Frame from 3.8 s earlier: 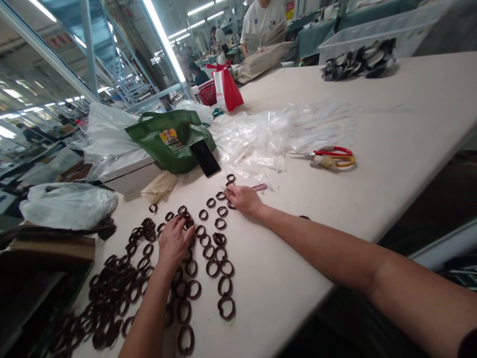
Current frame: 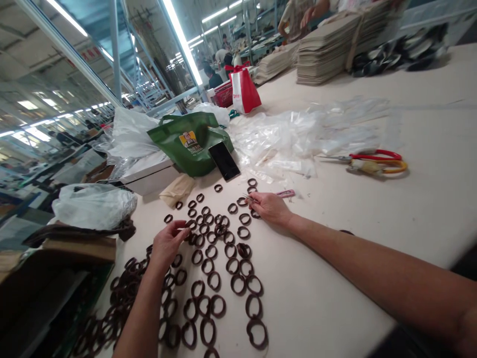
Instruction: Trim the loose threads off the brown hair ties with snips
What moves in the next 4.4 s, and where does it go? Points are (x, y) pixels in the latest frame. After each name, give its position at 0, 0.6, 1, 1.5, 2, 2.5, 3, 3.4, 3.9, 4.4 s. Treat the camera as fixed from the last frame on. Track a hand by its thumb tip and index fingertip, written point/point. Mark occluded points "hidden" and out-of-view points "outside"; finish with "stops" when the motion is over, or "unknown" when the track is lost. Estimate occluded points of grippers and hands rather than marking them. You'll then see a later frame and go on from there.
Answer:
small metal thread snips: (250, 200) (250, 200) (250, 200) (241, 220) (248, 224) (246, 228) (245, 225) (244, 232) (239, 233) (240, 242)
brown hair tie: (190, 226) (212, 238) (209, 259) (230, 238) (236, 237) (233, 238) (239, 247) (235, 244) (229, 249) (232, 247)
left hand: (189, 228)/(186, 226) (214, 232)/(210, 235) (212, 253)/(206, 254) (231, 240)/(225, 239) (235, 242)/(228, 236) (237, 242)/(231, 238) (238, 248)/(233, 247) (235, 247)/(232, 246) (230, 247)/(225, 246) (233, 249)/(227, 245)
right hand: (247, 201)/(250, 206) (248, 202)/(249, 204) (248, 202)/(248, 205) (236, 237)/(231, 235) (238, 239)/(237, 231) (238, 237)/(236, 235) (240, 241)/(241, 243) (236, 246)/(242, 249) (240, 238)/(247, 243) (238, 246)/(245, 245)

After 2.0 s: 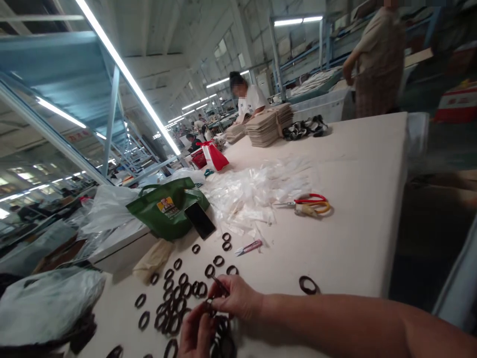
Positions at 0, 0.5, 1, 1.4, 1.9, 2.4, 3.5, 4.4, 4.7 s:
small metal thread snips: (221, 286) (217, 293) (217, 290) (217, 298) (210, 301) (212, 313) stops
brown hair tie: (209, 307) (205, 309) (212, 319) (208, 316) (202, 326) (206, 321) (206, 319) (207, 327) (207, 328)
left hand: (209, 314)/(203, 307) (207, 313)/(205, 310) (210, 320)/(207, 321) (205, 321)/(206, 320) (201, 322)/(199, 322) (205, 324)/(201, 320) (205, 325)/(205, 323) (211, 325)/(211, 321) (210, 324)/(210, 323)
right hand: (211, 309)/(211, 298) (209, 306)/(208, 304) (212, 311)/(214, 314) (208, 319)/(216, 321) (210, 307)/(220, 312) (209, 318)/(219, 315) (210, 312)/(222, 312) (213, 315)/(223, 310) (213, 311)/(224, 309)

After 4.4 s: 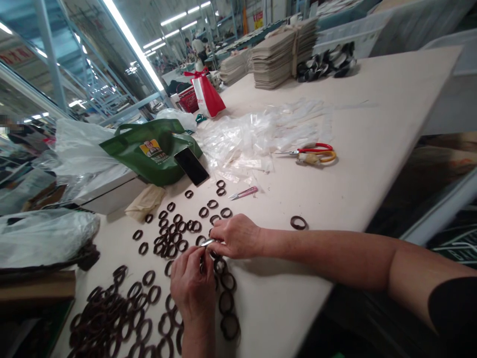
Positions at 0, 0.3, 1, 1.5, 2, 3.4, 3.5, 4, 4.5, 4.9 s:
small metal thread snips: (209, 243) (209, 243) (212, 244) (208, 244) (214, 238) (223, 205) (217, 211) (216, 206) (208, 243) (216, 219)
left hand: (207, 252)/(207, 250) (206, 252)/(205, 251) (200, 259)/(198, 255) (205, 256)/(203, 260) (208, 252)/(208, 254) (166, 289)/(158, 277) (132, 307)/(118, 299) outside/(94, 352) outside/(114, 357) outside/(190, 357)
right hand: (208, 246)/(218, 242) (208, 243)/(219, 241) (209, 251)/(216, 249) (208, 249)/(215, 248) (206, 257)/(213, 252) (220, 207)/(213, 204) (217, 213)/(208, 212) (221, 208)/(211, 209) (211, 238)/(204, 243) (213, 219)/(205, 221)

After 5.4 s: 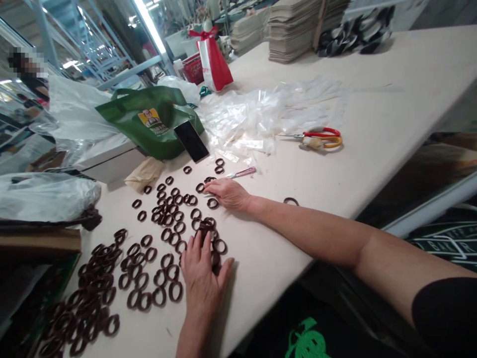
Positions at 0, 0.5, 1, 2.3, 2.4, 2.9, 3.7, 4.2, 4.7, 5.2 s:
small metal thread snips: (211, 195) (219, 181) (216, 179) (207, 196) (207, 210) (209, 213) (206, 209) (208, 211) (212, 198) (197, 223)
brown hair tie: hidden hidden (176, 225) (190, 227) (191, 227) (196, 223) (194, 228) (196, 231) (191, 228) (189, 230)
left hand: (223, 260)/(206, 237) (220, 221)/(209, 204) (181, 232)/(176, 222) (190, 224)/(189, 230) (191, 226)/(188, 231) (191, 228)/(190, 226) (191, 232)/(192, 235) (192, 230)/(193, 230) (190, 230)/(189, 231) (190, 231)/(188, 234)
right hand: (212, 192)/(202, 192) (221, 181)/(210, 181) (219, 180)/(210, 179) (204, 199)/(199, 196) (195, 224)/(192, 212) (199, 226)/(197, 220) (192, 228)/(196, 227) (195, 224)/(195, 224) (198, 206)/(206, 211) (194, 227)/(205, 222)

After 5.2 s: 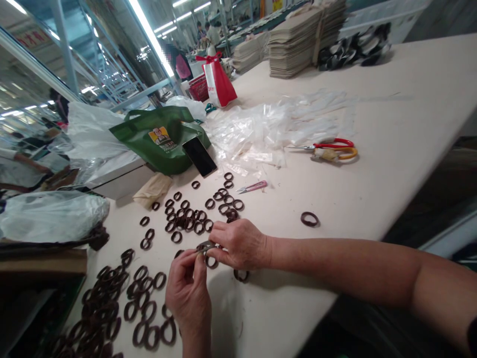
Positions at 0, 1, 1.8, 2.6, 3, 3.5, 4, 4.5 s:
small metal thread snips: (209, 247) (215, 229) (213, 238) (213, 245) (212, 245) (214, 240) (212, 236) (211, 237)
brown hair tie: (200, 255) (207, 229) hidden hidden hidden hidden hidden hidden
brown hair tie: hidden hidden (109, 284) (160, 274) hidden hidden hidden hidden
brown hair tie: hidden hidden hidden hidden hidden hidden (166, 271) (180, 263)
left hand: (201, 257)/(200, 259) (208, 236)/(210, 232) (118, 286)/(117, 282) (157, 283)/(160, 279) (179, 280)/(168, 267) (182, 279)/(167, 260) (150, 282)/(154, 263) (178, 263)/(180, 259)
right hand: (206, 252)/(217, 245) (212, 234)/(218, 234) (211, 242)/(218, 242) (209, 253)/(215, 248) (209, 250)/(214, 246) (210, 247)/(214, 243) stops

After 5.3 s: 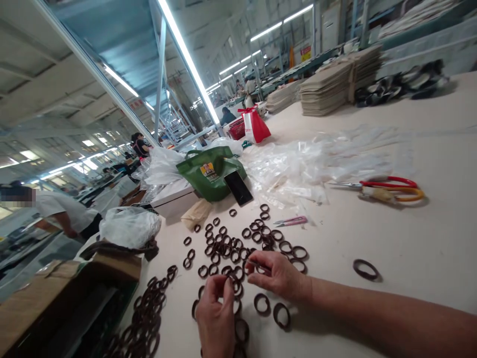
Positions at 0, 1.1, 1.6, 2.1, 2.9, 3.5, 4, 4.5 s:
small metal thread snips: (258, 266) (253, 266) (256, 266) (249, 278) (250, 278) stops
brown hair tie: (230, 279) (250, 287) (247, 283) (245, 284) (247, 286) (247, 288) (243, 286) (244, 292)
left hand: (231, 280)/(230, 285) (245, 287)/(248, 289) (243, 283)/(240, 280) (243, 286)/(240, 282) (247, 286)/(243, 283) (245, 285)/(243, 284) (246, 289)/(245, 289) (246, 290)/(248, 290)
right hand: (249, 277)/(251, 275) (252, 282)/(252, 277) (246, 280)/(252, 279) (250, 284)/(263, 291) (249, 285)/(260, 283) stops

